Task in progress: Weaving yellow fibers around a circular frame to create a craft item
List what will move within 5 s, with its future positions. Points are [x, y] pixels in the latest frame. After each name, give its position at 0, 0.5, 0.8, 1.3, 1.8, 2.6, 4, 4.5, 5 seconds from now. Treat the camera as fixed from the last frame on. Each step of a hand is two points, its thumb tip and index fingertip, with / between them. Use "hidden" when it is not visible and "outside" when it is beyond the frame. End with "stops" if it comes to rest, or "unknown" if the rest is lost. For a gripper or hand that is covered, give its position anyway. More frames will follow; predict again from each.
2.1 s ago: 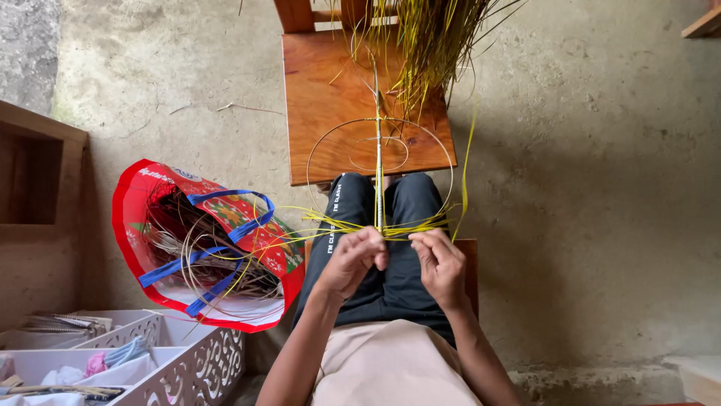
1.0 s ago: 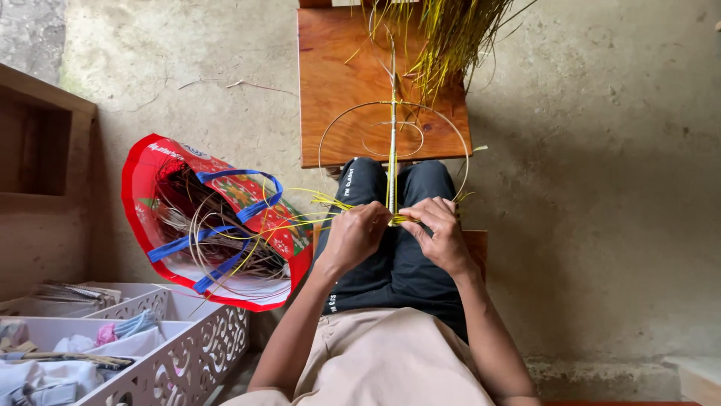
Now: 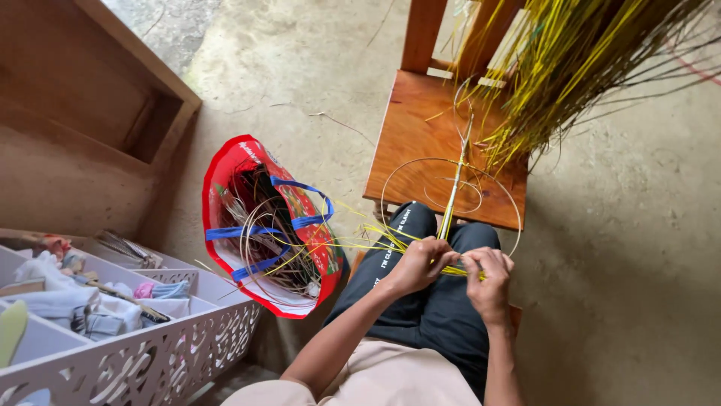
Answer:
long yellow fiber strand: [455, 258] [459, 249] [458, 256] [474, 268] [501, 263] [500, 274] [454, 253] stops
left hand: [457, 255]/[454, 260] [425, 234]/[432, 217] [457, 252]/[446, 254] [341, 182]/[351, 189] [432, 258]/[434, 258] [458, 267]/[455, 268] [429, 240]/[432, 240] [442, 254]/[443, 255] [443, 253]/[445, 255]
right hand: [465, 256]/[464, 262] [479, 256]/[474, 260] [460, 251]/[461, 259] [582, 287]/[580, 288] [534, 262]/[526, 267] [490, 275]/[476, 259] [464, 256]/[463, 251] [463, 252]/[459, 249] [461, 251]/[456, 248]

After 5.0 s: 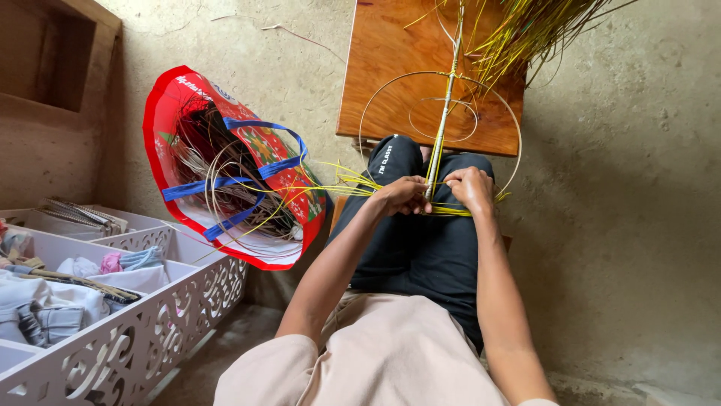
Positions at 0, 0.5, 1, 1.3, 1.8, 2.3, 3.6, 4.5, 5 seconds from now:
long yellow fiber strand: [439, 183] [436, 183] [434, 183] [424, 181] [423, 180] [426, 181] [429, 184] [424, 187] [386, 176]
left hand: [430, 186]/[432, 188] [429, 182]/[428, 187] [429, 180]/[428, 185] [422, 183]/[422, 182] [423, 187]/[426, 185] [424, 193]/[429, 192] [421, 189]/[421, 203] [427, 187]/[431, 189] [303, 120]/[319, 115]
right hand: [449, 182]/[445, 178] [445, 188]/[441, 181] [441, 182]/[439, 179] [427, 179]/[430, 183] stops

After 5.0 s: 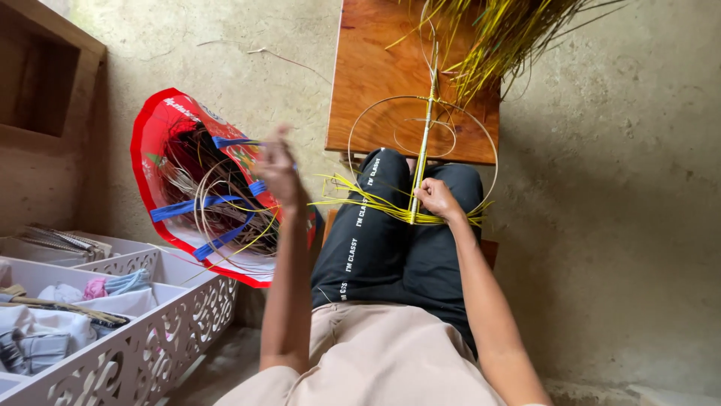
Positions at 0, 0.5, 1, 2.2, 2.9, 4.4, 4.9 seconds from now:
long yellow fiber strand: [372, 189] [421, 203] [441, 209] [431, 210] [424, 206] [448, 201] [426, 209]
left hand: [290, 138]/[305, 133] [399, 155]/[415, 160] [427, 193]/[426, 197] [402, 194]/[403, 199] [397, 193]/[398, 198] [437, 217]/[434, 230] [436, 192]/[445, 192]
right hand: [413, 192]/[416, 195] [426, 218]/[427, 211] [458, 205]/[450, 204] [412, 219]/[414, 223] [414, 208]/[409, 204] [446, 203]/[436, 200] [418, 221]/[412, 234]

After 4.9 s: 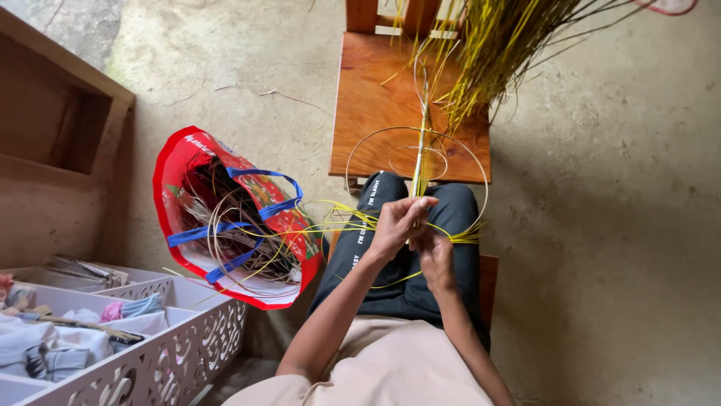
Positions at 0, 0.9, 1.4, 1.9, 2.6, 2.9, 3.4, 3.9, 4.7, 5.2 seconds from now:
long yellow fiber strand: [420, 220] [392, 207] [522, 178] [450, 157] [470, 157] [416, 161] [452, 152] [508, 151] [476, 199] [474, 202]
left hand: [427, 202]/[436, 202] [386, 150]/[400, 141] [468, 255]/[486, 215] [454, 171]/[450, 192] [467, 180]/[458, 192] [423, 179]/[423, 177] [416, 262]/[420, 241] [415, 259]/[420, 242] [403, 228]/[400, 227] [402, 238]/[399, 235]
right hand: [414, 232]/[409, 245] [402, 257]/[394, 262] [508, 194]/[477, 210] [438, 204]/[431, 187] [432, 206]/[423, 201] [439, 192]/[425, 191] [463, 184]/[449, 187] [514, 175]/[499, 171] [416, 226]/[414, 226] [414, 239]/[414, 240]

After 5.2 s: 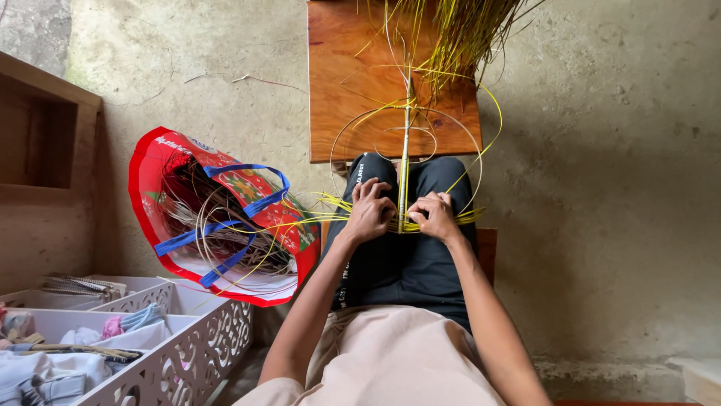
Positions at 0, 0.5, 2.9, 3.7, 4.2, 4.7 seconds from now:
long yellow fiber strand: [467, 169] [461, 161] [481, 160] hidden hidden hidden
left hand: [396, 216]/[392, 212] [394, 223]/[392, 220] outside outside unknown
right hand: [408, 215]/[408, 215] [405, 223]/[410, 223] [488, 161]/[495, 145] [511, 181]/[526, 171] [449, 111]/[448, 106] [443, 91]/[437, 103]

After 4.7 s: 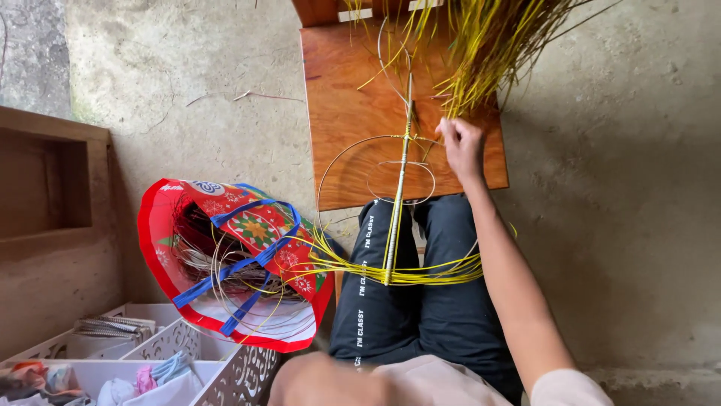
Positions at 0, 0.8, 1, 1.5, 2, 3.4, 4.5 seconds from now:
long yellow fiber strand: hidden [454, 330] [426, 329] [419, 329] [429, 327] [495, 290] [505, 260]
right hand: [443, 121]/[437, 134] [622, 321]/[619, 320] outside [416, 333]/[409, 329] [555, 258]/[546, 255] [614, 283]/[612, 282] [626, 267]/[610, 251]

